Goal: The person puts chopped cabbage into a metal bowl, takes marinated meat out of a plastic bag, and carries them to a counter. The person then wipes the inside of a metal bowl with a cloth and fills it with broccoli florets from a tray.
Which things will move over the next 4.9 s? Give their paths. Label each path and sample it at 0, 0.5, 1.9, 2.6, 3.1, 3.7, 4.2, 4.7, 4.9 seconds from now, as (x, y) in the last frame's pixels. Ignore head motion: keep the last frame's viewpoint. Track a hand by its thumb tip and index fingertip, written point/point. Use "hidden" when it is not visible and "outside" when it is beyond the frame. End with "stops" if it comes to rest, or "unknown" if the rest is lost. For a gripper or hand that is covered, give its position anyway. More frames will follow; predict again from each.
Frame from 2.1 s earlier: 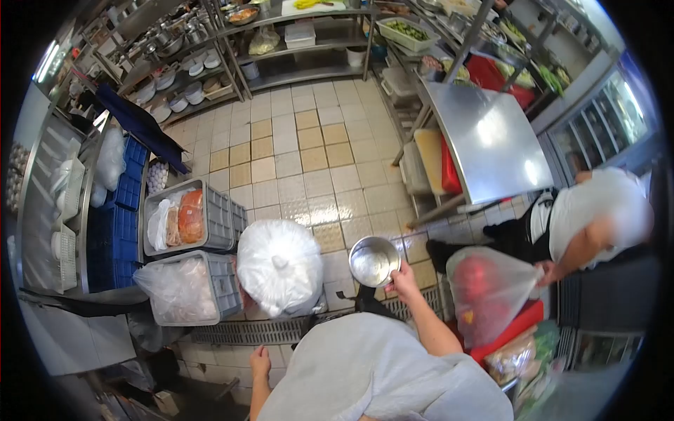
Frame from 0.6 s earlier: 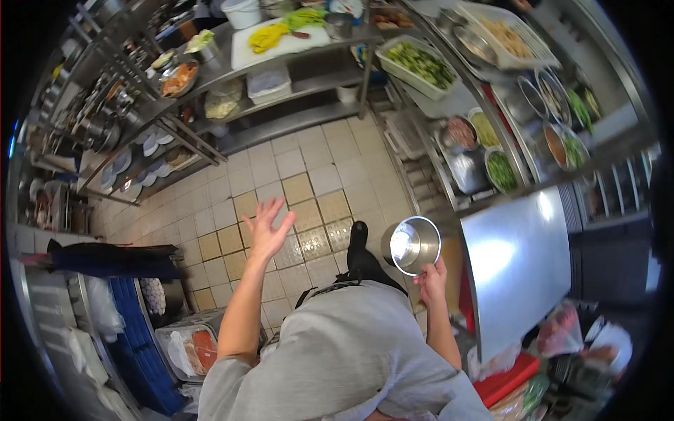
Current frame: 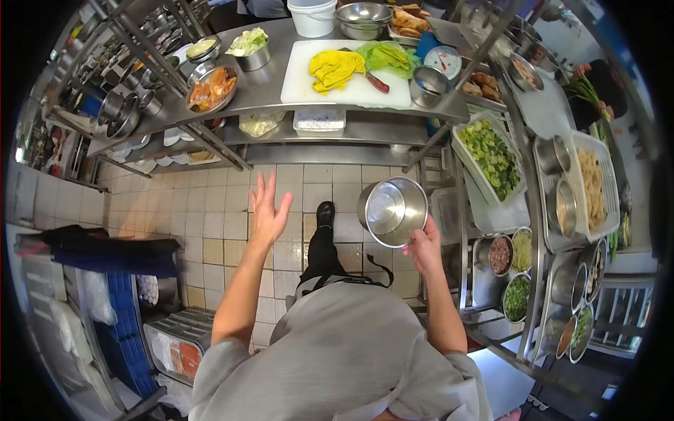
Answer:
deep stainless steel bowl: (395, 212) (366, 126) (324, 52) (332, 62) (335, 67) (327, 86) (271, 90) (338, 100) (390, 120)
yellow cloth: (335, 68) (339, 66) hidden hidden (354, 82) (320, 139) (340, 79) (341, 69) (341, 69)
left hand: (292, 195)/(272, 171) (344, 75)/(339, 55) (300, 46)/(324, 51) (306, 54)/(322, 56) (305, 53)/(331, 62) (291, 71)/(316, 75) (239, 89)/(264, 85) (313, 92)/(330, 101) (369, 92)/(383, 106)
right hand: (413, 231)/(412, 212) (382, 137)/(387, 125) (356, 72)/(364, 53) (330, 79)/(327, 71) (328, 76)/(330, 58) (318, 82)/(308, 83) (331, 42)/(338, 38) (365, 90)/(374, 86) (406, 130)/(418, 121)

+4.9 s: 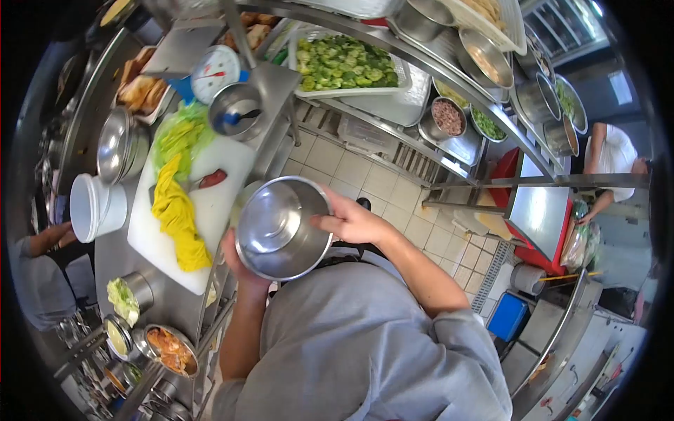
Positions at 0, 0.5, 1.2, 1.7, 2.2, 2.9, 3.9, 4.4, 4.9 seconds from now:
deep stainless steel bowl: (282, 228) (412, 193) (384, 158) (378, 152) (378, 153) (378, 149) (371, 139) (369, 149) (376, 150)
white plastic tray of broccoli: (348, 63) (348, 63) (354, 83) (363, 76) stops
broccoli florets: hidden hidden hidden hidden hidden (367, 89) (379, 139) (376, 150) (382, 149)
left hand: (232, 233)/(253, 213) (372, 133)/(367, 116) (350, 95)/(349, 92) (365, 87)/(358, 77) (370, 97)/(373, 80) (373, 89)/(367, 85) (383, 112)/(385, 105) (365, 90)/(369, 79) (371, 98)/(382, 91)
right hand: (311, 228)/(298, 193) (428, 205)/(428, 188) (395, 173)/(398, 165) (388, 167)/(393, 159) (386, 168)/(391, 162) (385, 164)/(391, 157) (378, 154)/(386, 148) (377, 165)/(383, 158) (382, 164)/(389, 158)

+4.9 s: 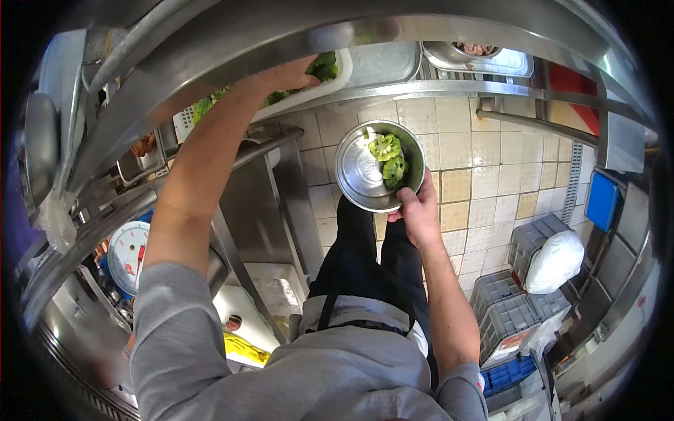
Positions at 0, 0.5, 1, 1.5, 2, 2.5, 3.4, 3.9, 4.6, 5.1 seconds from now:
deep stainless steel bowl: (380, 166) (376, 163) (381, 163) (384, 178) (382, 176) (375, 175) (378, 179) (386, 174) (380, 178) (384, 183)
broccoli florets: hidden (303, 46) (369, 170) (377, 184) (374, 183) (367, 180) hidden hidden hidden hidden
broccoli florets: hidden hidden hidden hidden hidden (298, 52) (357, 177) (364, 172) (361, 176) (366, 182)
left hand: (321, 75)/(329, 52) (320, 53)/(319, 36) (361, 94)/(357, 66) (289, 16)/(273, 4) (306, 68)/(294, 59) (306, 63)/(293, 45) (302, 54)/(289, 20) (282, 26)/(273, 8) (253, 11)/(233, 5) (280, 27)/(264, 20)
right hand: (400, 192)/(408, 163) (399, 191)/(406, 161) (402, 191)/(411, 161) (405, 203)/(414, 174) (403, 200)/(410, 175) (397, 200)/(404, 172) (397, 202)/(406, 174) (405, 199)/(414, 171) (399, 201)/(408, 173) (403, 205)/(413, 177)

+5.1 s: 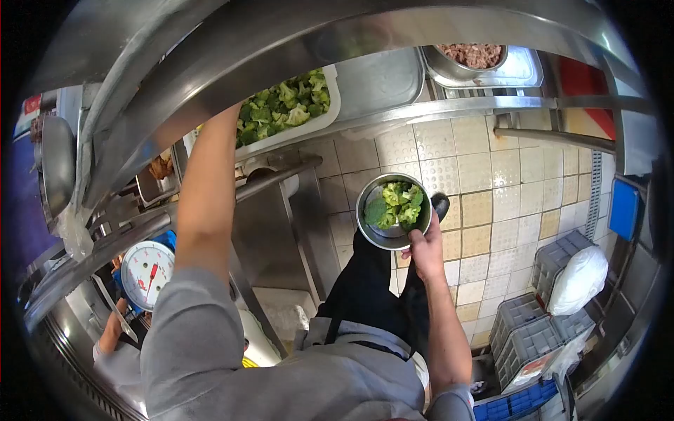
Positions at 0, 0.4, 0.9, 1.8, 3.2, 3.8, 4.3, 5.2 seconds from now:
deep stainless steel bowl: (394, 212) (379, 194) (387, 205) (392, 193) (386, 199) (376, 200) (378, 199) (368, 198)
white plastic tray of broccoli: (268, 109) (268, 109) (261, 102) (283, 117) (264, 113) stops
broccoli florets: (375, 210) (373, 208) (370, 206) (373, 196) (366, 199) (358, 202) (362, 199) (354, 200)
left hand: (281, 57)/(266, 50) (370, 173)/(368, 152) (270, 139)/(274, 123) (348, 137)/(350, 118) (250, 57)/(234, 49) (239, 85)/(238, 66) (239, 50)/(237, 36) (256, 62)/(250, 44)
right hand: (413, 234)/(424, 204) (396, 215)/(404, 180) (410, 227)/(420, 194) (414, 217)/(421, 186) (408, 221)/(415, 191) (398, 221)/(406, 191) (400, 218)/(410, 189) (392, 216)/(404, 183)

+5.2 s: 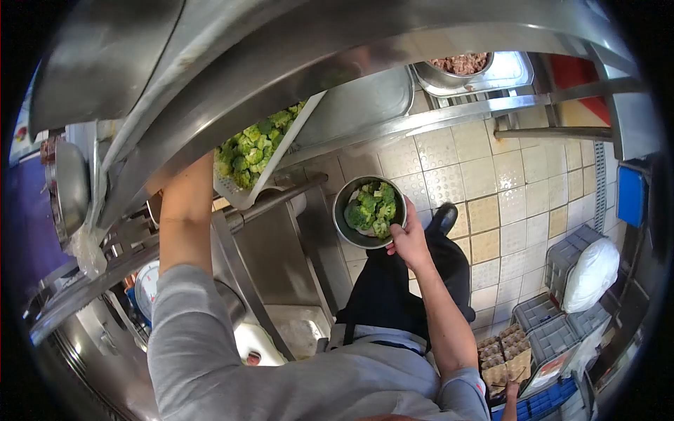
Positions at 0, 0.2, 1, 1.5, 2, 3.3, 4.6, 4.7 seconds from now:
deep stainless steel bowl: (370, 212) (378, 217) (380, 203) (395, 206) (383, 226) (380, 203) (377, 213) (378, 216)
broccoli florets: hidden hidden (306, 133) (397, 201) (396, 211) hidden hidden hidden
left hand: (253, 87)/(247, 70) (239, 104)/(235, 86) (317, 129)/(308, 114) (360, 199)/(346, 176) (354, 202)/(373, 183) (360, 197)/(358, 177) (285, 101)/(270, 96) (284, 98)/(272, 95)
right hand: (394, 227)/(403, 195) (403, 235)/(411, 202) (404, 225)/(414, 190) (417, 231)/(425, 198) (415, 239)/(418, 203) (399, 226)/(402, 192) (401, 236)/(400, 208) (402, 237)/(403, 208)

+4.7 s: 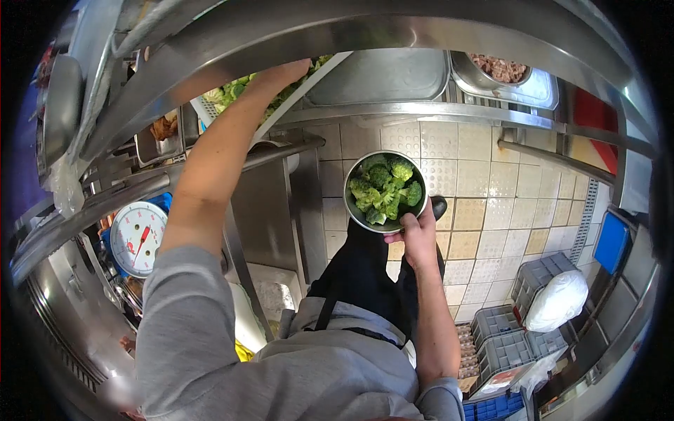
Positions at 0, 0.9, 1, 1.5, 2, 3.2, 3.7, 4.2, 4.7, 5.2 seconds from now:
deep stainless steel bowl: (385, 192) (390, 194) (389, 193) (393, 192) (404, 179) (398, 181) (395, 183) (405, 187) (410, 178) (408, 176)
broccoli florets: hidden hidden hidden hidden hidden hidden hidden hidden (380, 143) (412, 162)
left hand: (315, 51)/(302, 46) (240, 51)/(240, 47) (257, 46)/(256, 40) (287, 38)/(288, 27) (392, 195)/(417, 183) (299, 18)/(284, 7) (316, 26)/(305, 0) (276, 16)/(283, 14) (382, 147)/(373, 127) (423, 204)/(424, 163)
right hand: (406, 218)/(411, 189) (409, 220)/(417, 192) (409, 219)/(416, 190) (411, 218)/(419, 189) (418, 207)/(426, 179) (416, 207)/(428, 180) (412, 210)/(425, 182) (420, 214)/(430, 188) (425, 209)/(438, 181) (421, 204)/(439, 172)

